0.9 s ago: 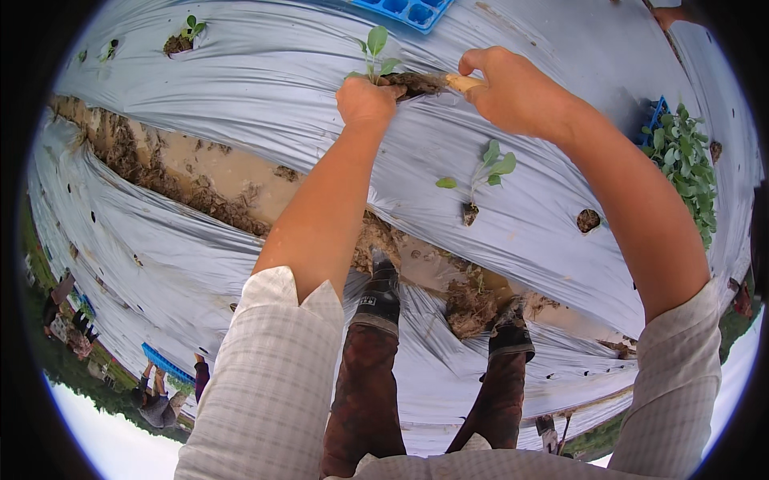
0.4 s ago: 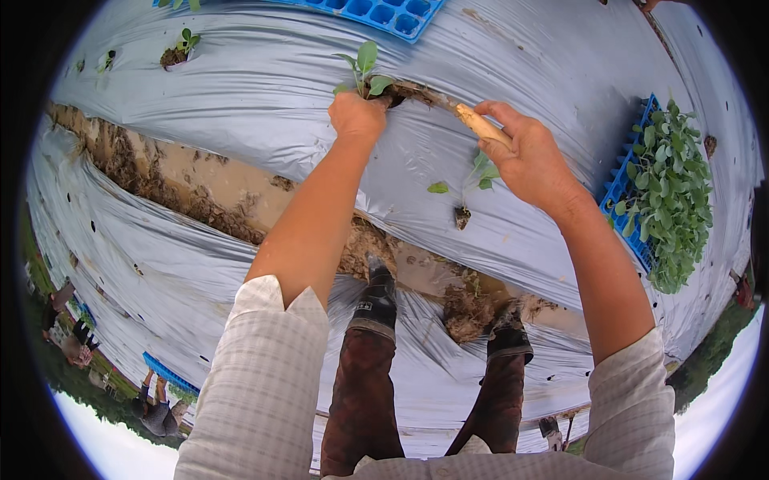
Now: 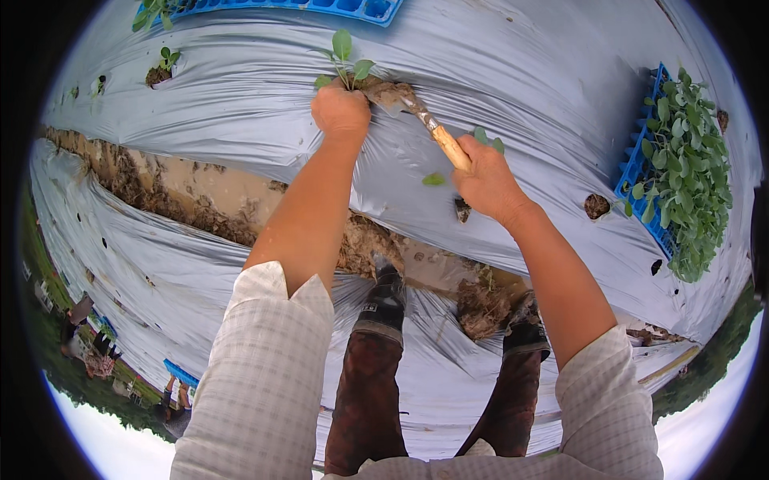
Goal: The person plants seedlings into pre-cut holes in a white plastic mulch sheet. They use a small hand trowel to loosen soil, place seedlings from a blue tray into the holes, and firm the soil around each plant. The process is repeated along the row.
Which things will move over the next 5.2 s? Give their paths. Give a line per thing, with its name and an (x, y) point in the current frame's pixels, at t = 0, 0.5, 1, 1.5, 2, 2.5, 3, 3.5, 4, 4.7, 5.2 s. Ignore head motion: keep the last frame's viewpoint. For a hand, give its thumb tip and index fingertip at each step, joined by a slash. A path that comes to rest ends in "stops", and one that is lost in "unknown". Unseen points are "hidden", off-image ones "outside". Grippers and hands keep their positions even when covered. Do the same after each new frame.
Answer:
wooden-handled hand trowel: (424, 116) (421, 119) (432, 111) (474, 157) (512, 318) (517, 315) (505, 303) (507, 294) (507, 293) (507, 306) (580, 299)
green seedling with soil plug: (345, 67) (350, 75) (360, 80) (360, 80) (340, 68) (322, 60) (332, 53) (345, 54) (357, 52) (348, 57) (348, 57)
green seedling with soil plug: (463, 178) (463, 178) (463, 178) (463, 178) (463, 178) (463, 178) (463, 178) (463, 178) (463, 178) (463, 178) (451, 158)
left hand: (350, 93)/(349, 88) (367, 89)/(348, 79) (357, 94)/(351, 81) (367, 91)/(354, 82) (365, 86)/(347, 81) (340, 105)/(328, 100) (347, 88)/(328, 75) (366, 76)/(345, 74) (359, 74)/(351, 75) (366, 129)/(352, 122) (430, 184)/(411, 184)
right hand: (459, 175)/(455, 158) (463, 173)/(459, 153) (484, 161)/(473, 136) (526, 225)/(520, 192) (511, 362)/(517, 340) (506, 350)/(511, 332) (499, 342)/(503, 326) (499, 336)/(503, 319) (501, 332)/(501, 320) (499, 350)/(501, 335) (568, 333)/(580, 316)

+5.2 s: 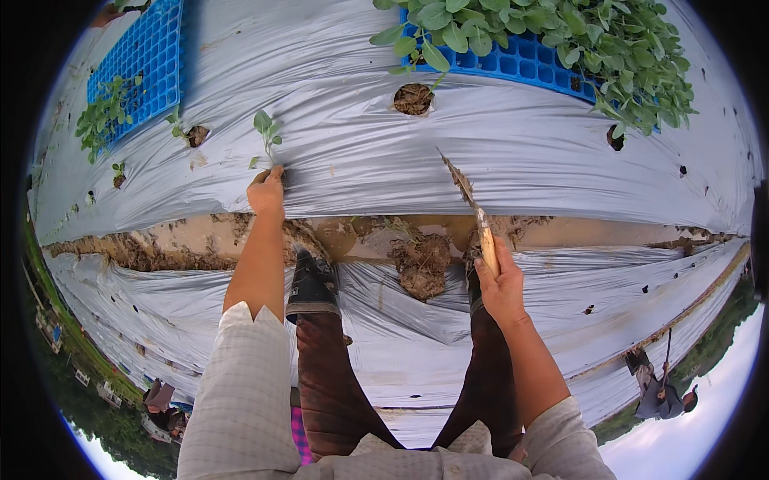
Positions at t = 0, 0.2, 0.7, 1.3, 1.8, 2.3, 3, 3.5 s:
wooden-handled hand trowel: (478, 212) (480, 158) (451, 102) (448, 142) (492, 196) (464, 170) (460, 129) (472, 151)
green seedling with soil plug: (268, 144) (279, 159) (308, 192) (387, 94) (397, 105) (403, 99) (416, 104) (417, 113)
left hand: (281, 169)/(276, 175) (300, 172)/(300, 173) (344, 183)/(345, 182) (407, 100)/(398, 99) (397, 107)/(390, 100) (399, 114)/(400, 104) (401, 117)/(408, 89) (407, 115)/(407, 100)
right hand: (479, 260)/(492, 234) (491, 207)/(499, 176) (479, 123)/(477, 122) (465, 208)/(468, 158) (496, 252)/(514, 212) (466, 222)/(483, 186) (467, 177)/(478, 139) (487, 204)/(493, 161)

